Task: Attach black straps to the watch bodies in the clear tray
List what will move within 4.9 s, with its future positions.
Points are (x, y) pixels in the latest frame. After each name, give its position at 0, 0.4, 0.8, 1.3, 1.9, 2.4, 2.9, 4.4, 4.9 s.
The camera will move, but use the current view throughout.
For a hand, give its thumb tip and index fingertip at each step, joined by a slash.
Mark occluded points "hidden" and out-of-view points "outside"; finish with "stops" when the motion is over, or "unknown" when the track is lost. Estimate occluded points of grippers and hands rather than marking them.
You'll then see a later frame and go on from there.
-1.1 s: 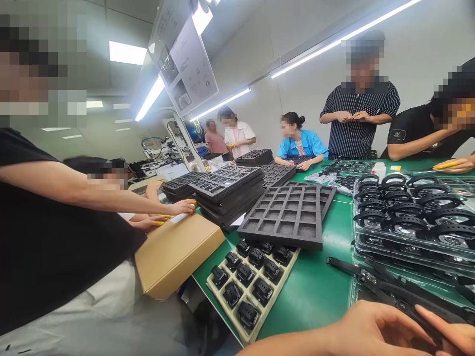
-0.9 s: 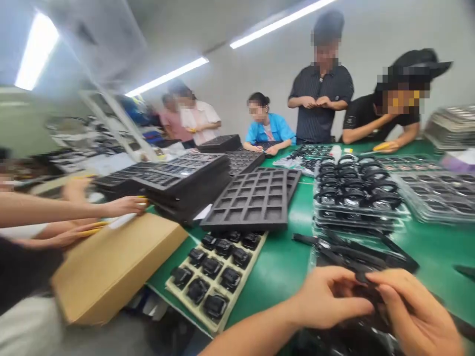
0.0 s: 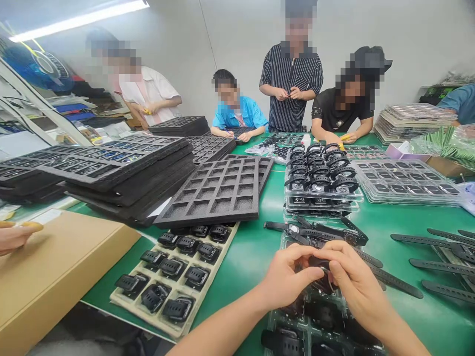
black smartwatch with strap: (321, 271) (322, 269) (319, 271) (323, 268) (328, 271) (337, 274) (339, 276) (285, 253) hidden
left hand: (324, 275)/(325, 257) (321, 272)/(319, 256) (318, 273)/(321, 255) (319, 273)/(319, 252) (314, 266)/(322, 266) (315, 267)/(322, 272) (315, 268)/(323, 276) (273, 228)/(280, 233) (283, 234)/(287, 236)
right hand: (330, 262)/(313, 255) (330, 259)/(324, 263) (325, 262)/(316, 262) (326, 255)/(316, 255) (318, 268)/(314, 259) (320, 269)/(328, 250) (321, 269)/(329, 253) (288, 226)/(290, 220) (290, 227)/(295, 230)

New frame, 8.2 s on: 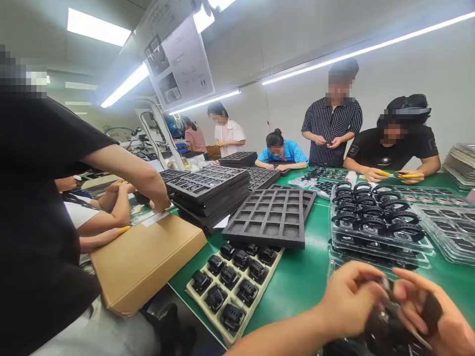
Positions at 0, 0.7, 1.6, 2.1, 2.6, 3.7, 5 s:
black smartwatch with strap: (390, 321) (386, 317) (397, 353) (415, 355) (396, 325) (397, 315) (394, 316)
left hand: (383, 289)/(381, 279) (380, 298)/(380, 289) (403, 319)/(388, 346) (416, 340)/outside (400, 317)/(405, 332) (378, 306)/(396, 305) (416, 350)/(391, 298)
right hand: (440, 298)/(386, 271) (388, 296)/(389, 304) (390, 304)/(397, 323) (425, 276)/(420, 291) (414, 281)/(410, 273) (394, 288)/(395, 319) unknown

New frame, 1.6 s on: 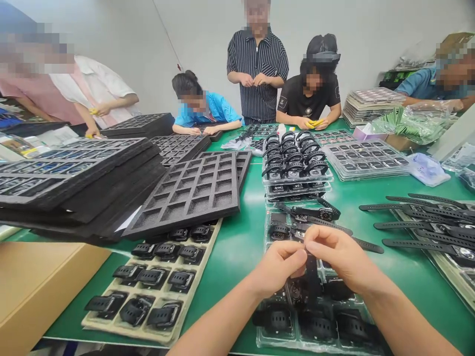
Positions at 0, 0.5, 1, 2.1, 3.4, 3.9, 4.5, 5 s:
black smartwatch with strap: (306, 279) (317, 273) (307, 254) (308, 247) (307, 247) (303, 251) (299, 255) (312, 248)
left hand: (309, 253)/(302, 272) (318, 262)/(326, 284) (310, 247)/(314, 254) (295, 246)/(306, 241) (318, 269)/(306, 232) (317, 265)/(309, 240) (306, 252)/(307, 245) (304, 253)/(305, 239)
right hand: (302, 243)/(308, 253) (325, 209)/(323, 219) (319, 215)/(318, 208) (305, 227)/(307, 249) unknown

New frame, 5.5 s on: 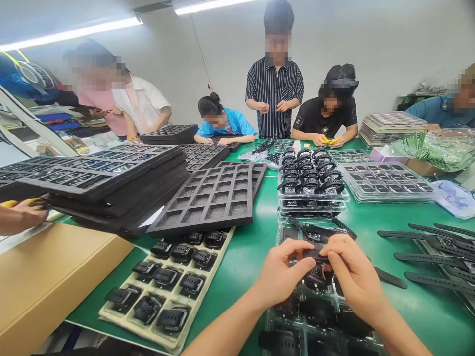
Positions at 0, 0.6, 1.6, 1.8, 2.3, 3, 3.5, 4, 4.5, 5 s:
black smartwatch with strap: (319, 267) (313, 265) (307, 269) (308, 269) (314, 274) (327, 272) (319, 265) (292, 226) stops
black smartwatch with strap: hidden hidden hidden hidden hidden hidden hidden (326, 250) (314, 252) (313, 247)
left hand: (313, 262)/(316, 250) (304, 262)/(306, 248) (305, 269)/(308, 255) (308, 270)/(305, 251) (298, 266)/(310, 262) (303, 271)/(309, 270) (308, 254)/(314, 241) (288, 226)/(292, 222) (291, 231)/(296, 223) (281, 223)/(281, 221)
right hand: (329, 254)/(319, 260) (318, 255)/(307, 254) (311, 264)/(305, 267) (309, 263)/(300, 255) (306, 265)/(301, 254) (314, 264)/(319, 255) (318, 273)/(313, 240) (338, 232)/(332, 232) (321, 259)/(323, 257) (313, 256)/(315, 248)

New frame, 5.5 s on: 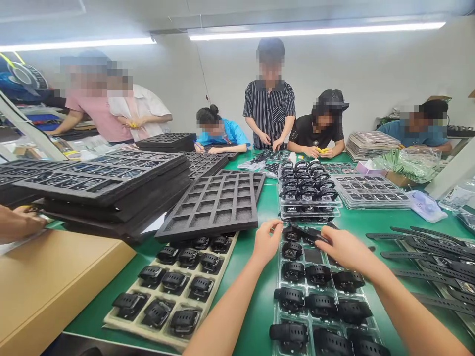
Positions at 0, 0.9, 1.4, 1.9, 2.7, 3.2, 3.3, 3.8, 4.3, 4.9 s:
black smartwatch with strap: (308, 235) (319, 233) (321, 250) (317, 261) (315, 262) (319, 260) (319, 261) (322, 259) (324, 262) (315, 263)
left hand: (281, 225)/(283, 224) (282, 209)/(285, 215) (316, 249)/(309, 257) (317, 261)/(315, 254) (318, 261)/(324, 252) (319, 262)/(325, 248) (321, 263)/(324, 249) (315, 246)/(313, 239) (322, 256)/(322, 246) (314, 248)/(314, 242)
right hand: (317, 242)/(329, 246) (370, 253)/(336, 227) (325, 242)/(322, 244) (320, 248)/(317, 253) (316, 248)/(315, 250) (320, 245)/(317, 250) (317, 249)/(313, 252) (327, 246)/(325, 247) (323, 245)/(323, 248) (313, 258)/(312, 249)

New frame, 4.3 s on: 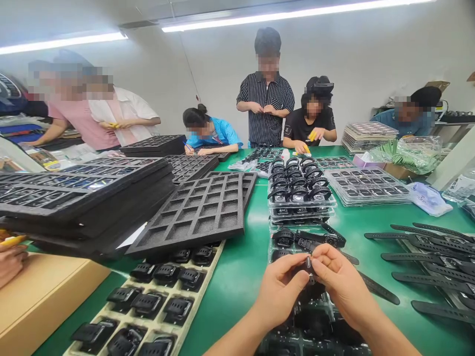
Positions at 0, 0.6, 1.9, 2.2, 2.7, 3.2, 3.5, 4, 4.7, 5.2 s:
black smartwatch with strap: (312, 283) (301, 284) (307, 284) (315, 311) (321, 303) (305, 277) (309, 274) (314, 273) (309, 275) (308, 265)
left hand: (310, 274)/(312, 259) (301, 264)/(303, 254) (306, 263)/(309, 264) (319, 282)/(320, 297) (327, 286)/(330, 305) (316, 275)/(316, 275) (303, 272)/(308, 255) (303, 273)/(314, 270) (305, 263)/(305, 257) (305, 266)/(299, 255)
right hand: (312, 259)/(313, 261) (301, 276)/(300, 264) (308, 268)/(304, 250) (311, 271)/(311, 284) (330, 241)/(326, 249) (316, 255)/(311, 249) (313, 254)/(313, 268) (314, 256)/(320, 278) (305, 282)/(297, 256) (306, 265)/(308, 262)

